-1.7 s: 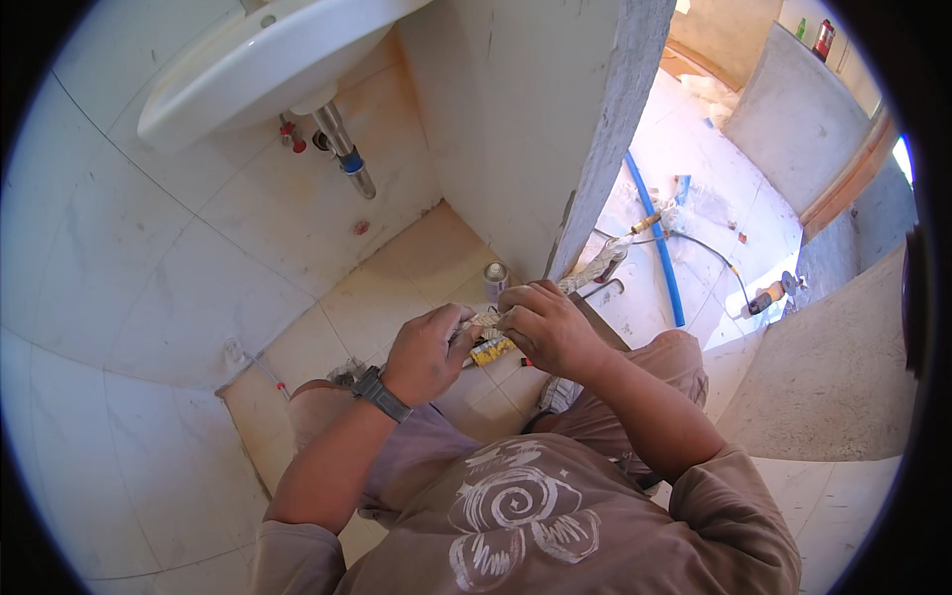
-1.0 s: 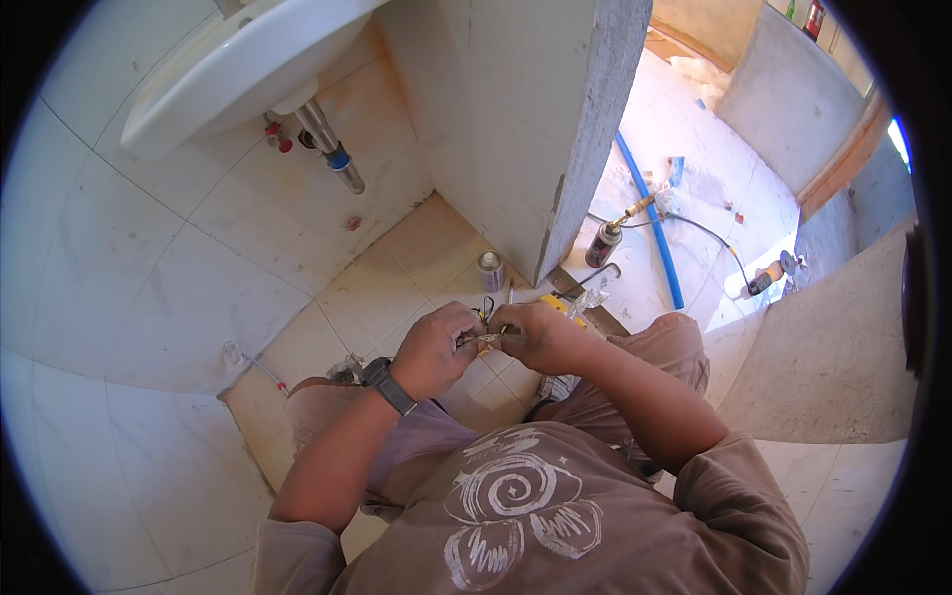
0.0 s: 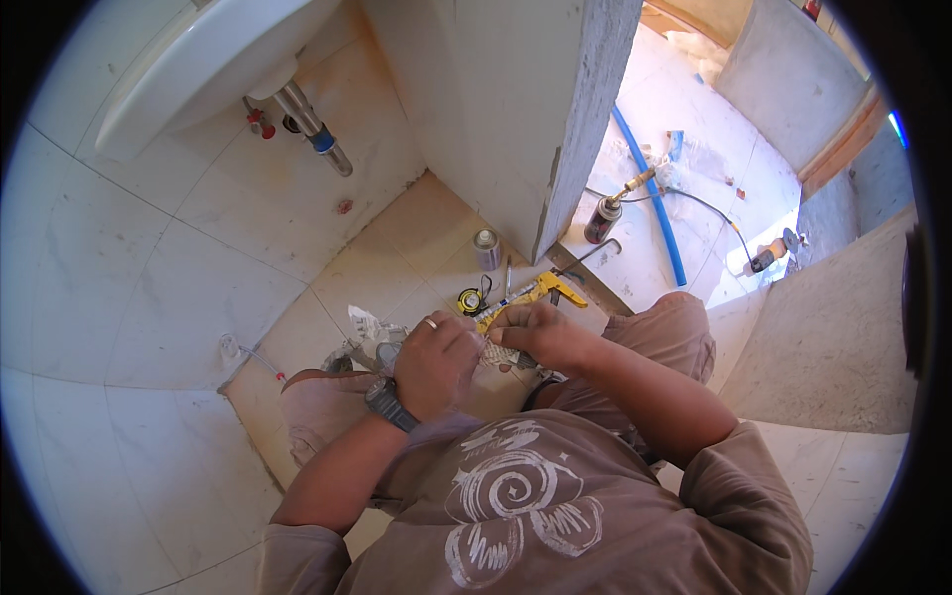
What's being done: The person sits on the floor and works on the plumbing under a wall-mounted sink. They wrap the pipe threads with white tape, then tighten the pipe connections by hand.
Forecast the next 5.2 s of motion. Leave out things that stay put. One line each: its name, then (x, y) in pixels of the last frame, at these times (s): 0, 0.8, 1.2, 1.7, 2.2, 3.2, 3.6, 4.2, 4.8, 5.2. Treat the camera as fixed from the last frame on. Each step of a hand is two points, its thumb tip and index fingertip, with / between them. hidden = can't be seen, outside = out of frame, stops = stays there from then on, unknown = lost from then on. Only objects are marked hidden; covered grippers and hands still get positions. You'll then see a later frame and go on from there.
twisted newspaper strip: (495, 354) (482, 344) (485, 337) (494, 367) (497, 326) (479, 364) (481, 369) (514, 362) (497, 346) (502, 340)
left hand: (478, 354)/(479, 344) (477, 328)/(472, 335) (489, 326)/(484, 336) (494, 370)/(487, 355) (490, 352)/(483, 332) (483, 350)/(484, 345) (487, 351)/(490, 345) (499, 352)/(493, 349) (495, 319)/(496, 331) (509, 339)/(506, 345)
right hand: (494, 343)/(491, 346) (485, 343)/(495, 336) (499, 340)/(504, 326) (511, 379)/(514, 369) (517, 336)/(513, 317) (510, 369)/(501, 353) (506, 389)/(500, 372) (509, 363)/(518, 354) (510, 353)/(521, 346) (510, 351)/(519, 339)

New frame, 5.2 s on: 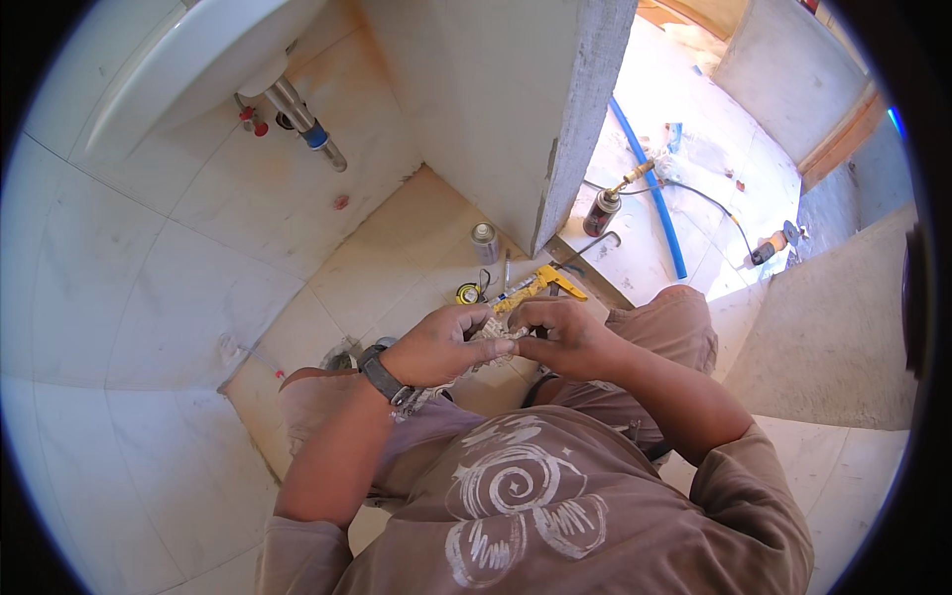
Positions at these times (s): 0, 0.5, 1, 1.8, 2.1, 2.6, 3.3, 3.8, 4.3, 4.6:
twisted newspaper strip: (500, 336) (496, 339) (498, 319) (487, 344) (488, 333) (496, 337) (502, 353) (488, 349) (516, 338) (524, 359)
left hand: (507, 335)/(504, 341) (499, 317)/(503, 324) (477, 299)/(477, 293) (491, 336)/(491, 336) (482, 312)/(485, 311) (501, 350)/(497, 322) (499, 367)/(490, 355) (493, 339)/(491, 340) (502, 348)/(505, 329) (509, 355)/(504, 339)
right hand: (508, 347)/(517, 335) (506, 340)/(516, 331) (517, 319)/(522, 313) (509, 346)/(513, 337) (513, 339)/(517, 322) (518, 347)/(526, 338) (513, 373)/(510, 349) (511, 366)/(519, 354) (519, 365)/(523, 341) (521, 368)/(530, 365)

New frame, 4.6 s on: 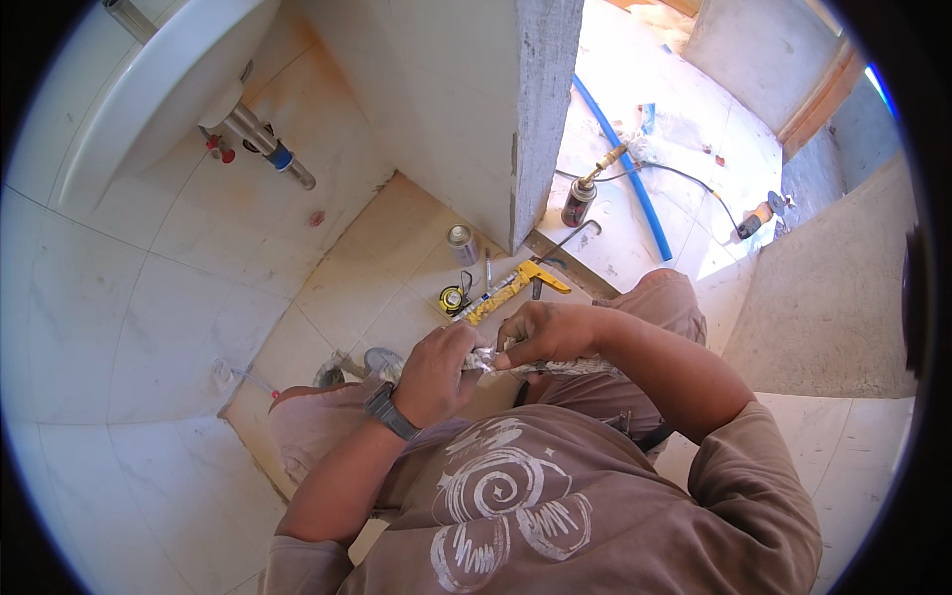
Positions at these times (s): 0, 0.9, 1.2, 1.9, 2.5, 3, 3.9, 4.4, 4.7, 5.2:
twisted newspaper strip: (503, 361) (470, 345) (477, 358) (444, 421) (456, 420) (690, 334) (413, 285) (452, 341) (448, 337) (443, 344)
crumpled newspaper scrap: hidden hidden hidden (393, 464) (398, 458) (309, 444) hidden hidden hidden hidden
left hand: (487, 358)/(480, 343) (468, 321)/(471, 325) (489, 379)/(484, 358) (455, 403)/(447, 403) (454, 403)/(448, 398) (325, 379)/(317, 368) (382, 310)/(360, 264) (415, 333)/(419, 320) (423, 348)/(418, 333) (462, 377)/(445, 382)
right hand: (499, 370)/(511, 366) (493, 358)/(497, 341) (500, 384)/(496, 362) (487, 428)/(484, 409) (488, 440)/(504, 412) (660, 282)/(674, 288) (447, 305)/(448, 281) (458, 342)/(464, 346) (457, 364)/(466, 361) (471, 347)/(452, 322)

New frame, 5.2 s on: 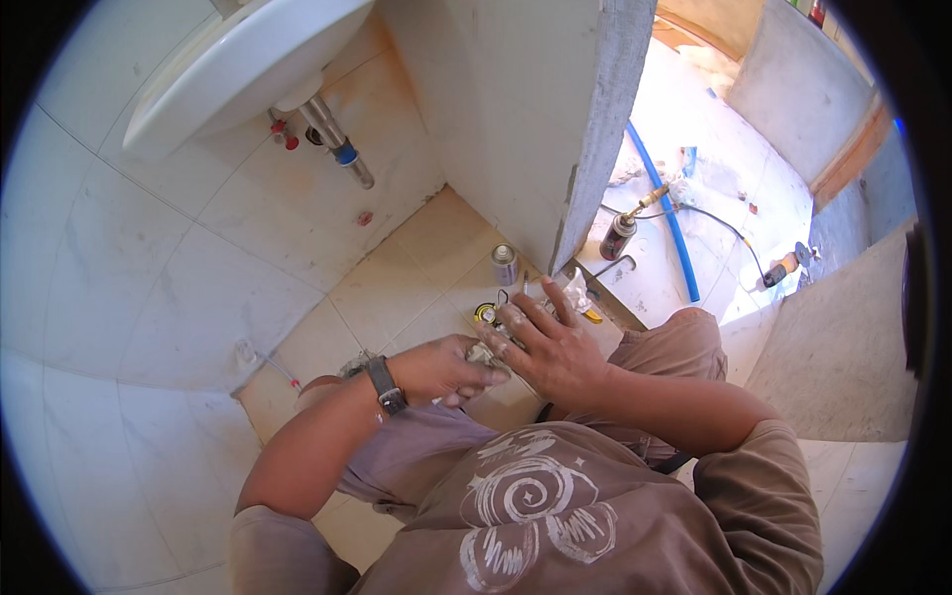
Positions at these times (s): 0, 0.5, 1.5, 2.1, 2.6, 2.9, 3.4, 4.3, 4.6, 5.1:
twisted newspaper strip: (488, 351) (518, 379) (497, 338) (499, 370) (486, 337) (502, 372) (492, 366) (472, 426) (497, 380) (508, 385)
left hand: (503, 384)/(483, 388) (487, 387)/(490, 361) (488, 357)/(484, 346) (472, 368)/(472, 353) (483, 353)/(473, 351) (494, 354)/(520, 410) (470, 365)/(460, 349) (461, 367)/(512, 398) (500, 400)/(499, 385) (465, 370)/(472, 355)
right hand: (514, 357)/(499, 331) (526, 407)/(532, 396) (513, 364)/(500, 319) (508, 389)/(528, 378) (512, 353)/(512, 311) (513, 341)/(502, 319) (506, 393)/(522, 386) (534, 403)/(525, 386) (521, 386)/(531, 366) (504, 357)/(512, 401)

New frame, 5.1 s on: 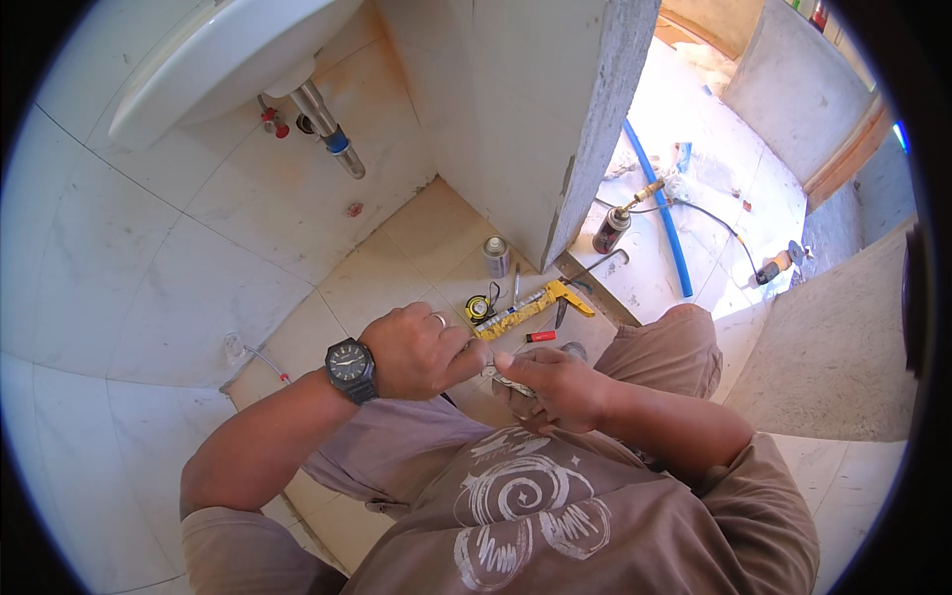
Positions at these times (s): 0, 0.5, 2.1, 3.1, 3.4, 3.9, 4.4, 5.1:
twisted newspaper strip: (503, 379) (458, 289) (453, 278) (344, 127) (337, 124) (344, 112) (346, 111) (338, 113)
left hand: (459, 364)/(465, 348) (459, 314)/(452, 329) (440, 292)/(432, 281) (329, 135)/(334, 132) (325, 130)/(330, 132) stops
right hand: (499, 351)/(507, 396) (522, 297)/(514, 261) (463, 274)/(471, 272) (370, 110)/(367, 104) (358, 107)/(362, 97) (352, 102)/(356, 95) (358, 109)/(353, 107) (347, 109)/(347, 103)

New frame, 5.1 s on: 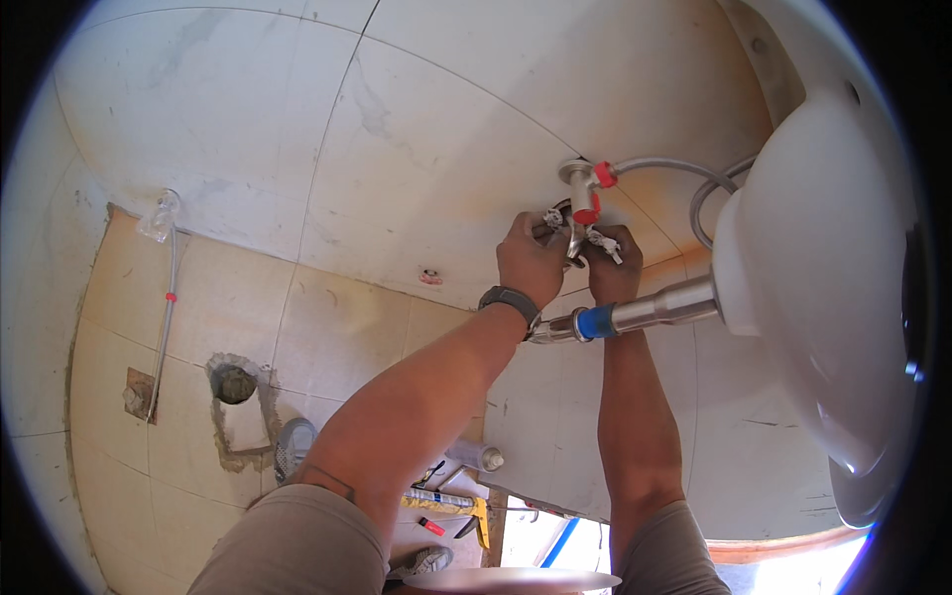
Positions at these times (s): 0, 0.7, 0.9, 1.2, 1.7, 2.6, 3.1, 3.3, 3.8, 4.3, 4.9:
twisted newspaper strip: (580, 235) (599, 221) (563, 211) (563, 210) (560, 206) (561, 216) (568, 212) (572, 213) (567, 214) stops
left hand: (568, 230)/(551, 221) (552, 226)/(548, 219) (554, 225)/(547, 218) (567, 222)/(551, 218) (574, 206)/(548, 212) (560, 228)/(557, 218) (557, 218)/(556, 211) (560, 217)/(560, 210) (560, 220)/(562, 211) (560, 214)/(555, 215) (555, 224)/(552, 214)
right hand: (585, 241)/(592, 236) (588, 231)/(596, 223) (591, 228)/(596, 218) (593, 232)/(590, 215) (591, 229)/(589, 215) (567, 217)/(577, 199) (578, 226)/(581, 206) (587, 224)/(590, 208) (574, 221)/(583, 204) stops

